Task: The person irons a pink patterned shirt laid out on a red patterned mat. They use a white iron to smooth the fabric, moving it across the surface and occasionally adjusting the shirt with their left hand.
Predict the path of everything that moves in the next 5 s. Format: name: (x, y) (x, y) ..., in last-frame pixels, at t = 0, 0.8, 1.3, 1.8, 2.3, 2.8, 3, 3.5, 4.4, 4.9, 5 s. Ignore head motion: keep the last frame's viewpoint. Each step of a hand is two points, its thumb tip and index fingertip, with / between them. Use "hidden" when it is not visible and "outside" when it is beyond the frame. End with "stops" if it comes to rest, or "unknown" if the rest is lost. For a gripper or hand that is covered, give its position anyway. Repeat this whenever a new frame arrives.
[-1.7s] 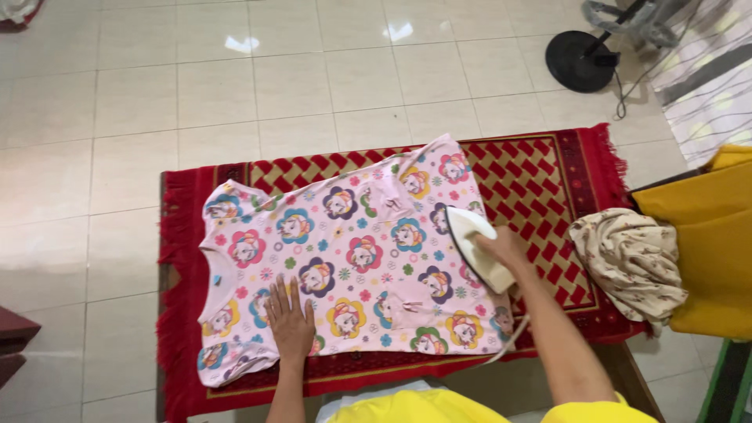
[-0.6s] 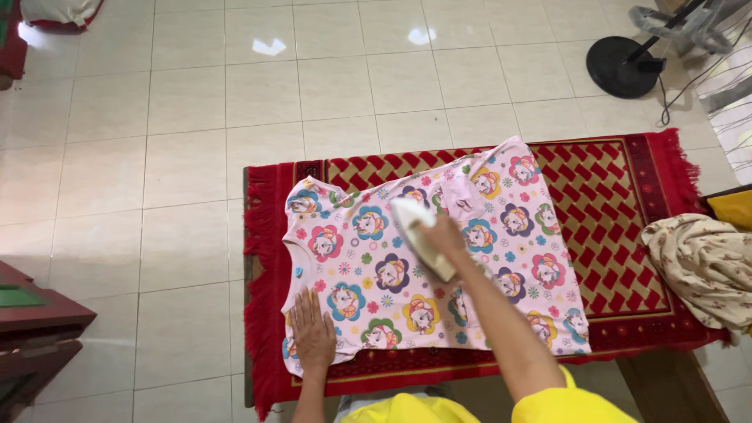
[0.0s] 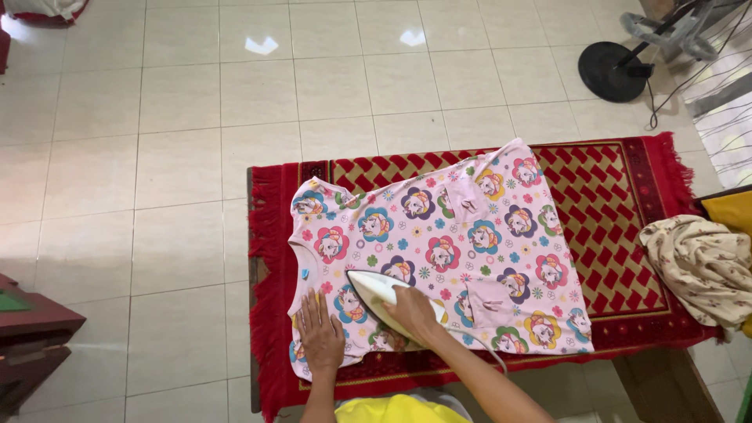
white iron: (390, 301) (376, 283) (369, 285) (434, 223) (393, 297) (392, 292) (383, 302) (386, 269) (368, 245) (387, 237) (413, 217)
left hand: (333, 316)/(319, 291) (332, 317)/(317, 292) (332, 316)/(317, 291) (332, 315)/(319, 291) (331, 314)/(318, 290) (331, 314)/(317, 290) (332, 315)/(319, 291) (334, 316)/(320, 292) (305, 225)/(293, 224) (288, 223)/(283, 224) (289, 223)/(283, 224)
right hand: (379, 301)/(394, 288) (367, 279)/(380, 272) (358, 283)/(378, 280) (429, 207)/(444, 214) (384, 294)/(400, 296) (382, 291)/(397, 293) (371, 307)/(387, 296) (380, 268)/(401, 266) (368, 237)/(380, 235) (386, 233)/(400, 231) (409, 212)/(422, 216)

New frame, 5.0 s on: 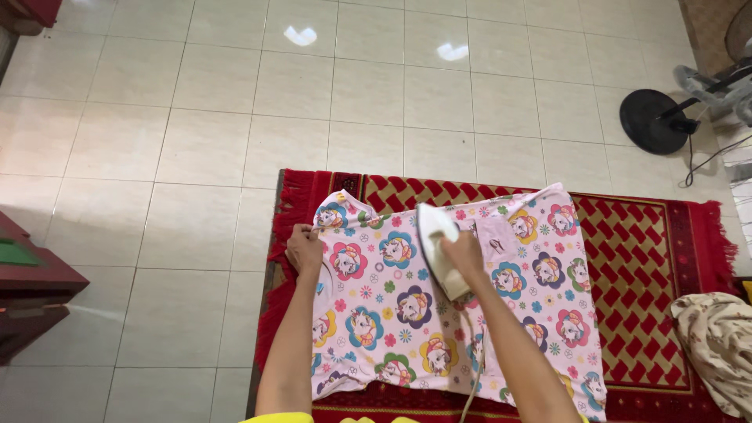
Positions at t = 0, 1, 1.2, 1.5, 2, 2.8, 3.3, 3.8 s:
white iron: (443, 248) (379, 287) (393, 321) (368, 278) (439, 322) (458, 313) (420, 320) (438, 341)
left hand: (316, 231)/(310, 230) (348, 317)/(329, 290) (347, 317)/(328, 291) (348, 336)/(327, 309) (337, 386)/(300, 348) (337, 389)/(284, 361) (371, 338)/(363, 310) (378, 333)/(365, 306)
right hand: (441, 242)/(451, 248) (377, 284)/(388, 280) (395, 320)/(401, 314) (364, 270)/(378, 268) (442, 324)/(440, 312) (458, 306)/(464, 305) (418, 314)/(432, 316) (430, 332)/(441, 339)

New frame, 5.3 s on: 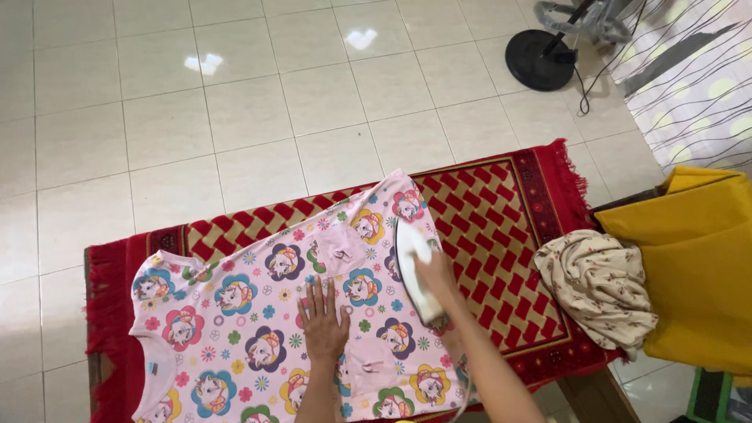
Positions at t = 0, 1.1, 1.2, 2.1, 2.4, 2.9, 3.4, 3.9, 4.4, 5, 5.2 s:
white iron: (418, 268) (421, 340) (418, 320) (451, 348) (443, 365) (383, 336) (431, 342) (411, 311) (365, 396) (292, 306) (279, 359)
left hand: (343, 307)/(329, 279) (345, 311)/(331, 284) (349, 317)/(334, 292) (370, 403)/(346, 371) (335, 414)/(313, 386) (318, 415)/(294, 390) (290, 386)/(267, 362) (288, 387)/(264, 363) (241, 409)/(223, 380) (202, 422)/(188, 392) (202, 416)/(189, 385)
right hand: (411, 256)/(420, 266) (414, 332)/(425, 336) (412, 311)/(425, 320) (448, 336)/(456, 343) (438, 359)/(448, 359) (387, 331)/(395, 323) (428, 337)/(437, 335) (403, 300)/(411, 306) (366, 392)/(373, 385) (277, 296)/(304, 296) (268, 354)/(292, 358)

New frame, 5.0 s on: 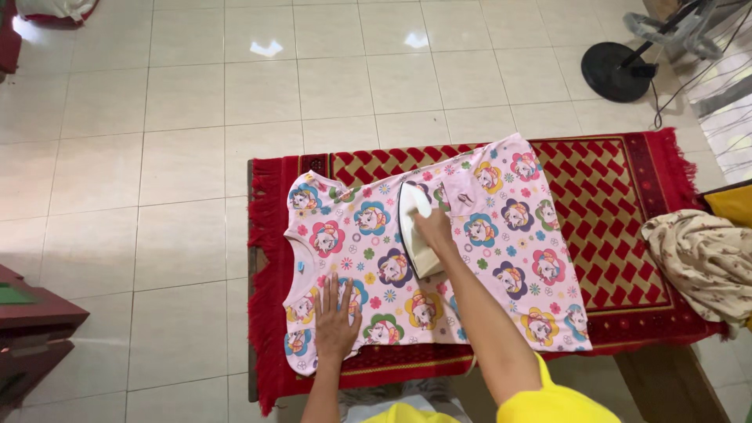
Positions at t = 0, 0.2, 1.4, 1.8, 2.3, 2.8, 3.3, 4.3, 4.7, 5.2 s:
white iron: (418, 229) (407, 272) (353, 241) (355, 282) (322, 236) (338, 277) (357, 320) (332, 333) (389, 310) (365, 309)
left hand: (357, 307)/(348, 279) (356, 302)/(348, 274) (322, 316)/(303, 292) (320, 313)/(301, 289) (319, 317)/(302, 291) (324, 323)/(300, 301) (319, 341)/(283, 328) (284, 387)/(257, 376) (279, 387)/(259, 372) (324, 356)/(317, 332)
right hand: (409, 217)/(426, 223) (400, 265)/(415, 275) (351, 230)/(362, 230) (352, 276)/(362, 270) (318, 229)/(330, 227) (332, 269)/(344, 269) (353, 316)/(361, 307) (335, 345)/(333, 328) (388, 311)/(392, 301) (361, 305)/(370, 292)

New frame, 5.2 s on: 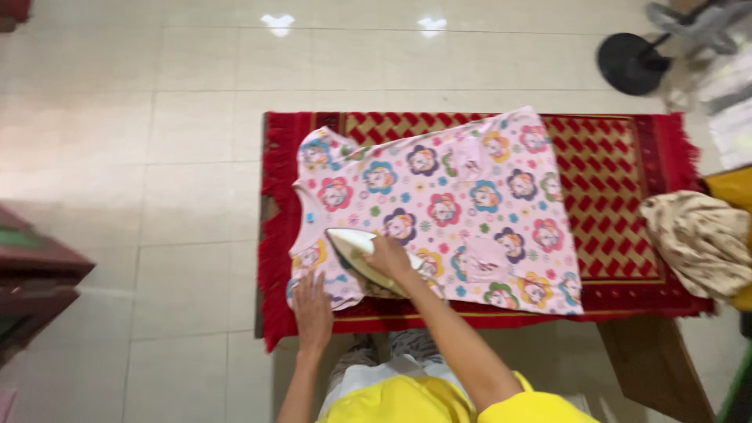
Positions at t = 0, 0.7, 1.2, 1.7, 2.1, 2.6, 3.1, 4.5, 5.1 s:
white iron: (367, 258) (439, 227) (432, 186) (406, 148) (409, 235) (381, 172) (341, 186) (447, 210) (496, 189)
left hand: (325, 295)/(320, 273) (394, 233)/(389, 205) (392, 231)/(388, 201) (389, 234)/(385, 206) (366, 230)/(355, 205) (338, 241)/(332, 214) (338, 238)/(325, 212) (399, 211)/(396, 187) (413, 195)/(404, 172)
right hand: (364, 254)/(373, 244) (437, 214)/(445, 222) (426, 169)/(433, 189) (401, 126)/(409, 145) (397, 222)/(406, 233) (374, 155)/(380, 173) (329, 173)/(339, 180) (462, 192)/(457, 196) (501, 175)/(494, 177)

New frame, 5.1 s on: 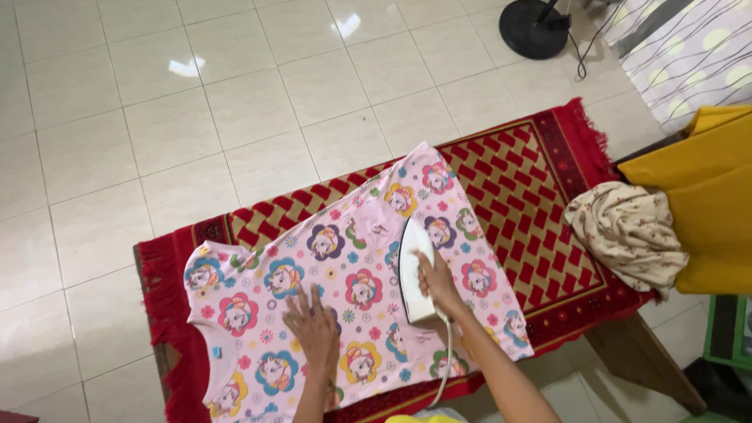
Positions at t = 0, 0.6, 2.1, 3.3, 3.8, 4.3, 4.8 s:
white iron: (418, 270) (425, 239) (475, 317) (444, 377) (447, 381) (443, 386) (361, 388)
left hand: (328, 306)/(311, 284) (369, 276)/(360, 251) (403, 372)/(389, 346) (402, 402)/(359, 374) (356, 400)/(328, 376) (320, 411)/(297, 390) (309, 414)/(277, 396)
right hand: (419, 256)/(414, 254) (421, 227)/(426, 226) (471, 300)/(466, 303) (439, 397)/(448, 370) (442, 405)/(450, 372) (428, 402)/(441, 378) (346, 405)/(369, 379)

